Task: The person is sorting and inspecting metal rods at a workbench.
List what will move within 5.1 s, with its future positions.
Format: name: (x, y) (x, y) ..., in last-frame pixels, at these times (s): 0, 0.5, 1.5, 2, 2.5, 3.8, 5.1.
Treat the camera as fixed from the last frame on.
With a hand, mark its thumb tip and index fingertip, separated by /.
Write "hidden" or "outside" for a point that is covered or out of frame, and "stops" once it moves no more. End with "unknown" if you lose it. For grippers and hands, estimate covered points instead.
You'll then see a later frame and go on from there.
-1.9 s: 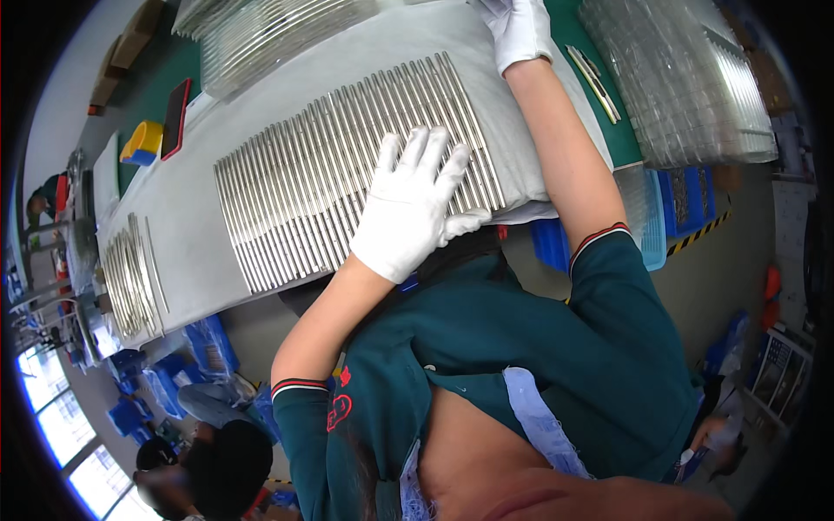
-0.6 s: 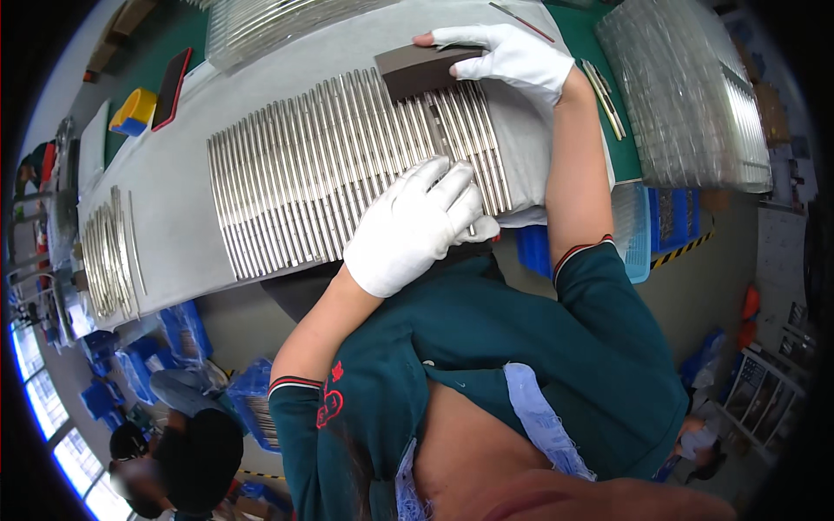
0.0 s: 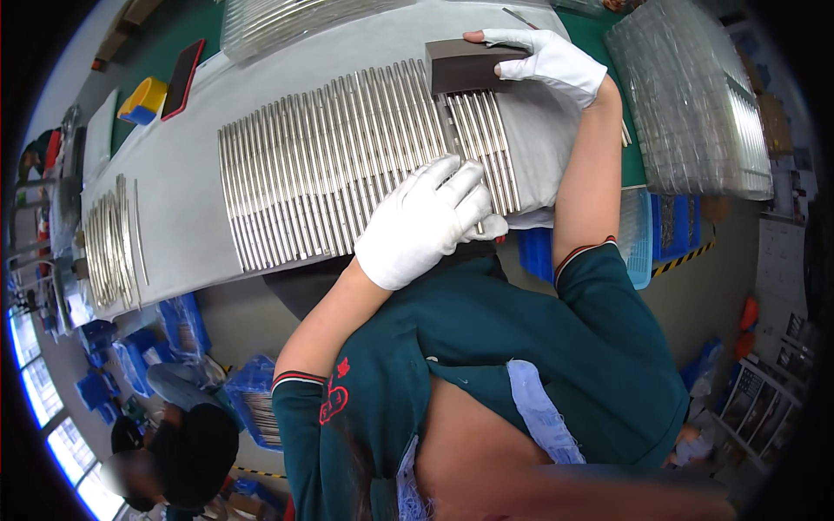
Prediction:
dark brown sanding block: (469, 68) (544, 12) (558, 15) (528, 9) (527, 6) outside outside
row of metal rods: (362, 165) (362, 165) (397, 145) (384, 155) (381, 158) (365, 158) (370, 155)
left hand: (467, 222)/(474, 194) (489, 241)/(484, 179) (539, 242)/(546, 167) (515, 246)/(516, 169) (461, 233)/(443, 152) (433, 229)/(399, 150) (450, 237)/(421, 156)
right hand: (491, 70)/(463, 38) outside (572, 6)/outside (543, 8)/outside (521, 9)/(516, 1) (555, 10)/(536, 0) (541, 3)/outside

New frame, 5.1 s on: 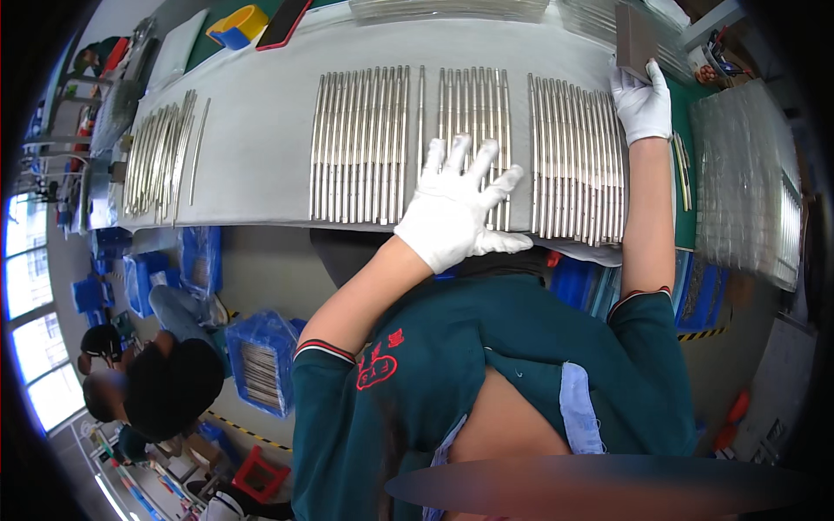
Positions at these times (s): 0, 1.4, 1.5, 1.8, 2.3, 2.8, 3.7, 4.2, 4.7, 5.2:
dark brown sanding block: (636, 42) (573, 1) outside (316, 35) (299, 65) (340, 97) (369, 69) (345, 84) (389, 58) (353, 80)
metal rod: hidden (330, 134) (328, 136) (333, 139) (346, 150) (344, 169) (351, 156) (357, 154) stops
metal rod: hidden (321, 136) (319, 138) (321, 142) (326, 151) (306, 155) stops
left hand: (519, 247)/(515, 165) (360, 225)/(330, 175) (357, 225)/(330, 178) (350, 220)/(335, 179) (361, 225)/(350, 196) (369, 222)/(354, 197) (388, 210)/(367, 193) (390, 205)/(368, 191) (394, 212)/(375, 199) (392, 211)/(371, 194)
right hand: (646, 61)/(637, 51) (602, 20)/(599, 3) (579, 7)/outside (338, 12)/(334, 4) (311, 50)/(310, 44) (356, 91)/(333, 58) (393, 67)/(372, 39) (379, 80)/(357, 49) (419, 56)/(393, 28) (383, 80)/(359, 50)

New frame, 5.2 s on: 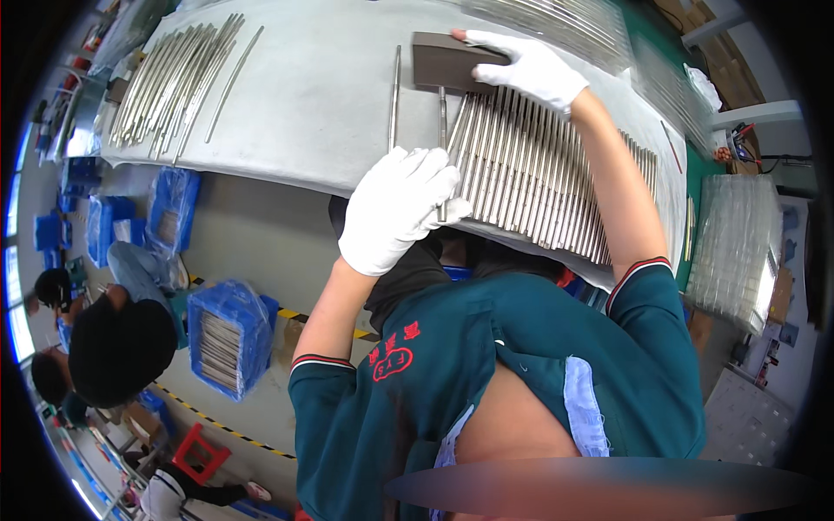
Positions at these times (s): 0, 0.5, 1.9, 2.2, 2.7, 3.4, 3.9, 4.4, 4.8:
dark brown sanding block: (450, 63) (676, 106) (674, 138) (686, 206) (686, 206) (686, 206) (652, 145) (646, 138) (594, 162)
metal rod: (394, 115) (394, 115) (394, 115) (394, 115) (394, 115) (394, 115) (388, 99) (446, 120) (426, 122)
left hand: (460, 207)/(446, 184) (430, 220)/(428, 170) (436, 222)/(410, 25) (407, 197)/outside (170, 239)/outside (71, 274)/(117, 70) (371, 112)/(363, 90) (442, 134)/(437, 115) (498, 231)/(509, 187)
right hand: (478, 74)/(458, 35) (676, 118)/(695, 103) (665, 142)/(687, 127) (728, 191)/(735, 157) outside/(649, 485) (713, 454)/(705, 431) (649, 156)/(676, 131) (638, 157)/(656, 137) (594, 198)/(608, 154)

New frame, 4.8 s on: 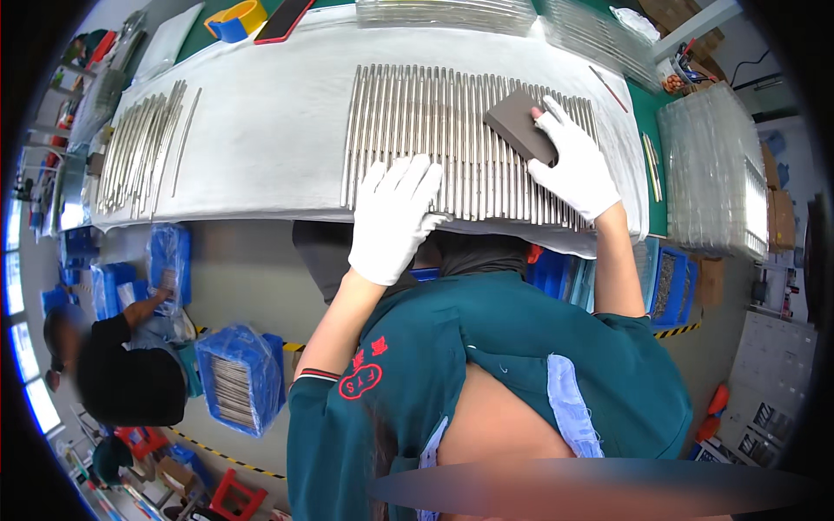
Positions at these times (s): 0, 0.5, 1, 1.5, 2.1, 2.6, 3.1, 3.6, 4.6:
dark brown sanding block: (521, 126) (520, 126) (521, 126) (519, 126) (513, 135) (474, 158) (439, 146) (479, 156) (500, 176)
metal rod: hidden hidden (428, 153) (416, 109) (423, 206) (428, 200) (433, 202) (436, 205) (439, 207)
left hand: (440, 219)/(436, 173) (422, 217)/(413, 169) (421, 212)/(428, 190) (447, 118)/(438, 114) (424, 214)/(433, 228) (422, 199)/(441, 225) (434, 203)/(444, 227) (441, 207)/(450, 223) (446, 213)/(444, 227)
right hand: (532, 161)/(536, 114) (518, 163)/(534, 117) (517, 163)/(532, 118) (515, 160)/(530, 116) (518, 169)/(519, 126) (499, 200)/(464, 171) (474, 189)/(439, 165) (502, 193)/(474, 169) (527, 212)/(496, 190)

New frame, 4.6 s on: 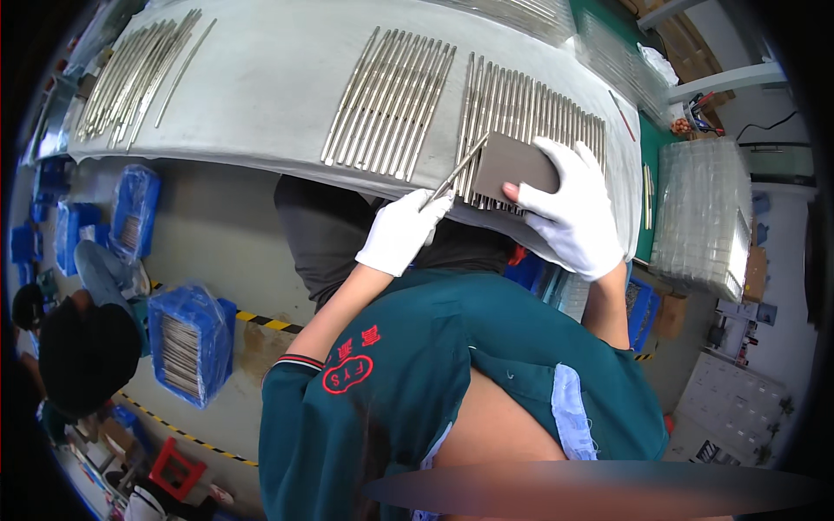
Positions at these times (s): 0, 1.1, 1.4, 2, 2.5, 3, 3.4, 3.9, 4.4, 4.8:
dark brown sanding block: (515, 171) (524, 170) (510, 164) (489, 150) (474, 141) (654, 122) (636, 104) (610, 97) stops
metal rod: (439, 190) (443, 190) (442, 191) (442, 197) (445, 197) (399, 185) (418, 170) (437, 138) (445, 129) hidden
left hand: (447, 198)/(439, 213) (446, 200)/(441, 219) (440, 200)/(447, 214) (447, 200)/(437, 216) (450, 206)/(441, 219) (400, 177)/(403, 189) (434, 134)/(458, 115) (433, 107)/(456, 94) (447, 217)/(444, 138) (405, 118)/(373, 69)
right hand: (532, 213)/(510, 183) (541, 215)/(515, 183) (524, 208)/(497, 175) (509, 191)/(483, 160) (497, 186)/(468, 159) (636, 140)/(663, 120) (619, 115)/(648, 107) (591, 116)/(624, 97) stops

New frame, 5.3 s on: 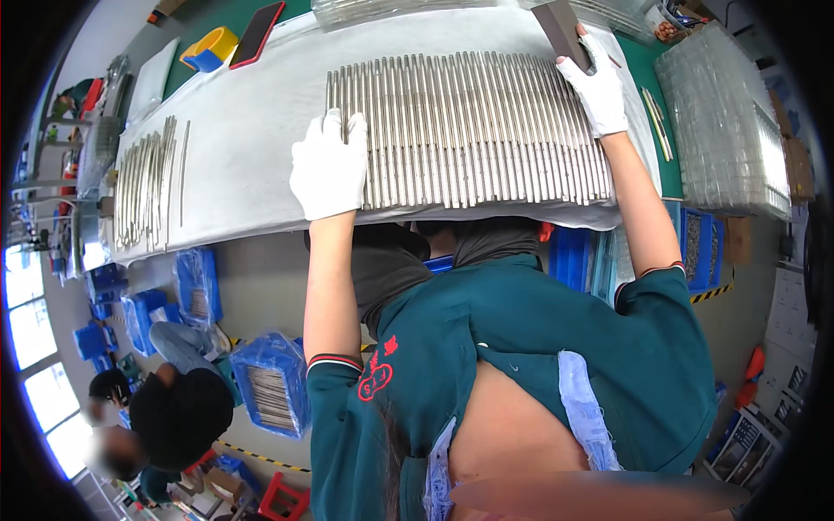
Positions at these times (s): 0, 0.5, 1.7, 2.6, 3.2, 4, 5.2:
dark brown sanding block: (563, 34) hidden (635, 34) (499, 119) (466, 122) (398, 122) (632, 37)
row of metal rods: (464, 130) (466, 131) (457, 132) (452, 126) (441, 125) (448, 124) (465, 134)
left hand: (357, 122)/(333, 114) (481, 217)/(452, 139) (593, 209)/(600, 160) (255, 130)/(280, 109) (278, 125)/(308, 103) (280, 122)/(314, 96) (368, 88)/(351, 57)

